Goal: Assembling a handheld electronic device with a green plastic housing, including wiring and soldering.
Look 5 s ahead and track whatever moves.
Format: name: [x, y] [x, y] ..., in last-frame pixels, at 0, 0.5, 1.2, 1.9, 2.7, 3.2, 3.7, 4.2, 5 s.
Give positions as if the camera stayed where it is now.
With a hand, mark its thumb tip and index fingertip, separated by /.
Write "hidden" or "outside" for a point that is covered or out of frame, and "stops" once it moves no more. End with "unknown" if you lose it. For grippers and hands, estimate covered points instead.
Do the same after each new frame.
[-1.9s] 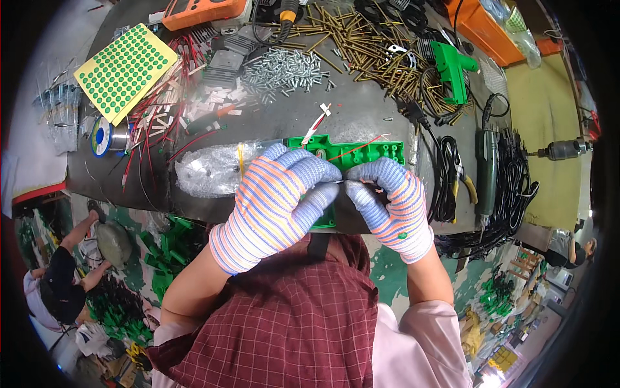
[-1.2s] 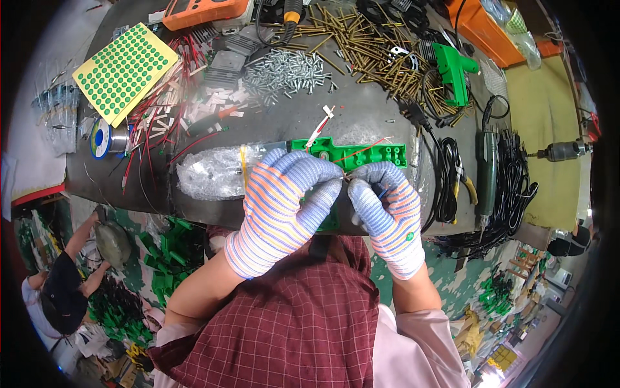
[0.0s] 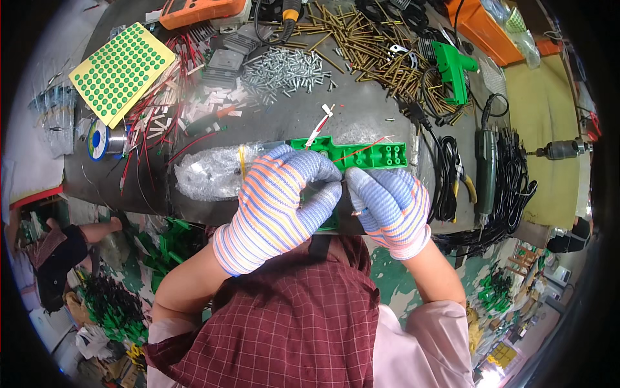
black power cord: [443, 179] [444, 180] [444, 180] [443, 177] [458, 171] [452, 181] [452, 180] [455, 178] [457, 175]
left hand: [331, 190]/[329, 179] [332, 193]/[333, 179] [330, 188]/[334, 178] [327, 190]/[335, 183] [326, 168]/[330, 159] [325, 179]/[327, 170] [325, 186]/[331, 181] [327, 195]/[333, 191] [349, 149]/[346, 135]
right hand: [355, 193]/[350, 173] [356, 203]/[355, 181] [351, 189]/[354, 181] [370, 185]/[363, 182] [408, 213]/[413, 195] [354, 209]/[359, 200] [359, 199]/[360, 191] [386, 202]/[372, 176] [401, 189]/[406, 184]

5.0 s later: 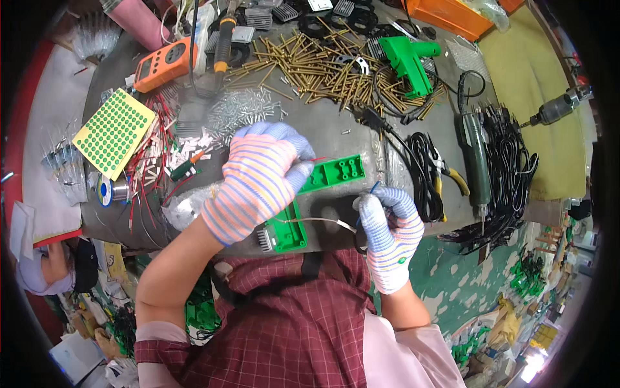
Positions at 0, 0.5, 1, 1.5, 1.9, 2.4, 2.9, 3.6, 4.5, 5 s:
black power cord: [422, 173] [417, 176] [411, 176] [413, 169] [412, 175] [412, 161] [409, 153] [389, 148] [368, 225] [375, 202]
left hand: [306, 170]/[301, 157] [293, 167]/[293, 155] [294, 169]/[298, 163] [302, 172]/[298, 163] [308, 187]/[305, 177] [315, 186]/[308, 176] [313, 185]/[308, 173] [319, 188]/[314, 176] [326, 181]/[333, 156] [324, 189]/[317, 176]
right hand: [361, 200]/[367, 193] [311, 185]/[318, 180] [301, 186]/[307, 182] [325, 177]/[318, 162] [322, 177]/[334, 174] [336, 179]/[334, 165] [343, 179]/[340, 162] [341, 178]/[332, 162] [207, 144]/[206, 132] [335, 140]/[334, 121]

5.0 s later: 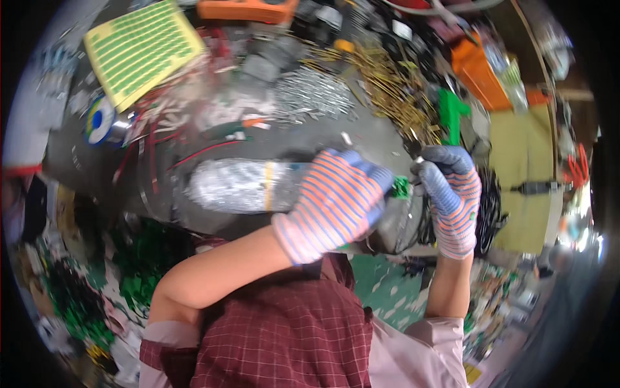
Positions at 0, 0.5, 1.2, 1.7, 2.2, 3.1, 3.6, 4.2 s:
green plastic housing half with wires: [399, 186] [399, 186] [399, 186] [399, 186] [399, 186] [377, 189] [360, 201] [335, 204]
black power cord: [424, 223] [454, 189] [452, 189] [453, 190] [454, 190] [441, 209] [441, 207] [433, 208]
small white insulating sleeve: [418, 160] [401, 187] [395, 188] [386, 191] [381, 195] hidden hidden hidden
bubble-wrapped metal blade: [247, 185] [247, 185] [247, 185] [247, 185] [247, 185] [258, 186] [258, 188] [222, 187]
left hand: [379, 200]/[378, 188] [371, 192]/[375, 185] [371, 195]/[375, 188] [369, 196]/[372, 188] [374, 209]/[370, 178] [368, 196]/[369, 187] [359, 199]/[359, 190] [164, 129]/[162, 119]
right hand: [423, 169]/[423, 153] [404, 194]/[399, 181] [400, 197]/[397, 182] [394, 198]/[392, 183] [395, 202]/[389, 187] [389, 220]/[399, 209] [390, 215]/[401, 205] [419, 223]/[429, 208]

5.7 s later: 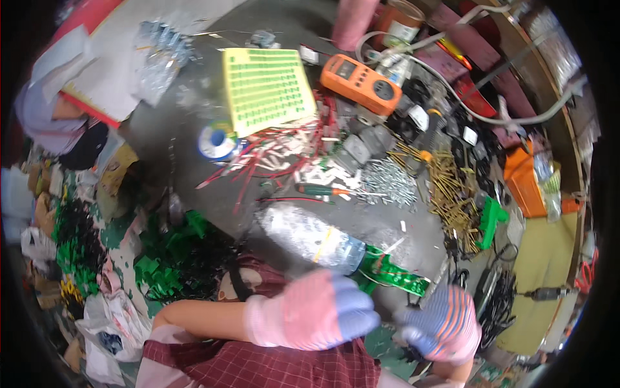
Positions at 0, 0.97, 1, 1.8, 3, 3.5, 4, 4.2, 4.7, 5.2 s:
black and orange soldering iron: [425, 155] [480, 259] [479, 259] [473, 257] [500, 296] [490, 295] stops
solder wire on blue spool: [220, 144] [249, 148] [250, 148] [255, 149] [269, 164] [256, 162] stops
left hand: [353, 328]/[372, 318] [382, 253]/[384, 245] [382, 252]/[385, 244] [386, 245]/[389, 237] [386, 294]/[391, 293] [395, 276]/[398, 271] [394, 273]/[399, 268] [397, 271]/[401, 266] unknown
right hand: [397, 337]/[407, 321] [504, 265]/[505, 254] [503, 264]/[504, 253] [494, 261]/[494, 250] [522, 304]/[518, 290] [511, 304]/[512, 290] [513, 305]/[513, 291] [513, 305]/[514, 291] [516, 301]/[516, 288] [511, 306]/[514, 290]

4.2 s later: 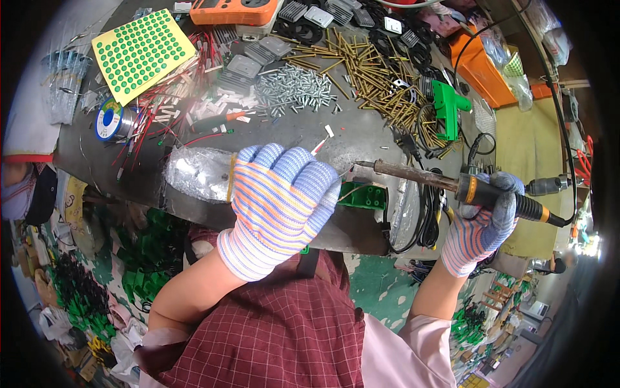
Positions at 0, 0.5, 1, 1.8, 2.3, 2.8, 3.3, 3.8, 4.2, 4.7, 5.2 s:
black and orange soldering iron: [471, 189] [471, 186] [472, 186] [471, 189] [453, 236] [437, 241] [434, 246] [436, 244] [445, 244] [459, 110] [344, 30]
right hand: [508, 197]/[503, 179] [510, 192]/[504, 175] [506, 199]/[502, 178] [505, 198]/[502, 176] [499, 244]/[500, 212] [477, 253]/[485, 216] [477, 257]/[482, 229] [476, 257]/[485, 229] [492, 265]/[490, 237] [484, 156]/[493, 125] [358, 26]/outside

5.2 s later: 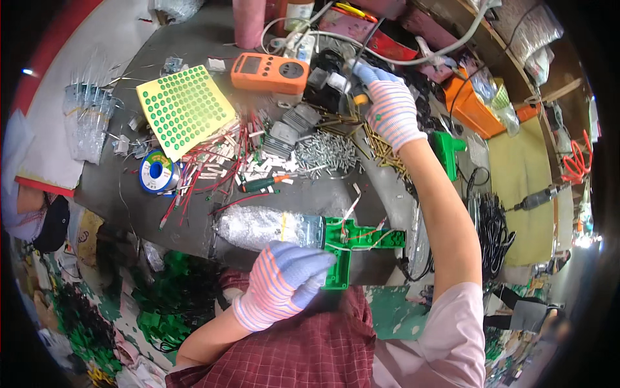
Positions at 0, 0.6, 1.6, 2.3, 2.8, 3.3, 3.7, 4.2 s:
green plastic housing half with wires: [349, 240] [359, 233] [352, 227] [351, 229] [353, 235] stops
black power cord: [418, 267] [446, 238] [438, 239] [438, 240] [437, 233] stops
black and orange soldering iron: [360, 98] [346, 102] stops
clear plastic-wrapped blade: hidden hidden hidden hidden hidden [69, 146] [84, 143] [169, 294]
left hand: [322, 271]/[328, 261] [348, 251]/[350, 242] [349, 245]/[351, 238] [352, 253]/[353, 241] [350, 251]/[350, 242] [191, 195]/[181, 186] [118, 141]/[107, 142] [251, 252]/[234, 205]
right hand: [368, 90]/[356, 65] [390, 234]/[397, 221] [374, 245]/[377, 237] [363, 257]/[368, 240] [401, 245]/[402, 228] [421, 245]/[433, 223] [394, 247]/[394, 230] [379, 284]/[397, 242]

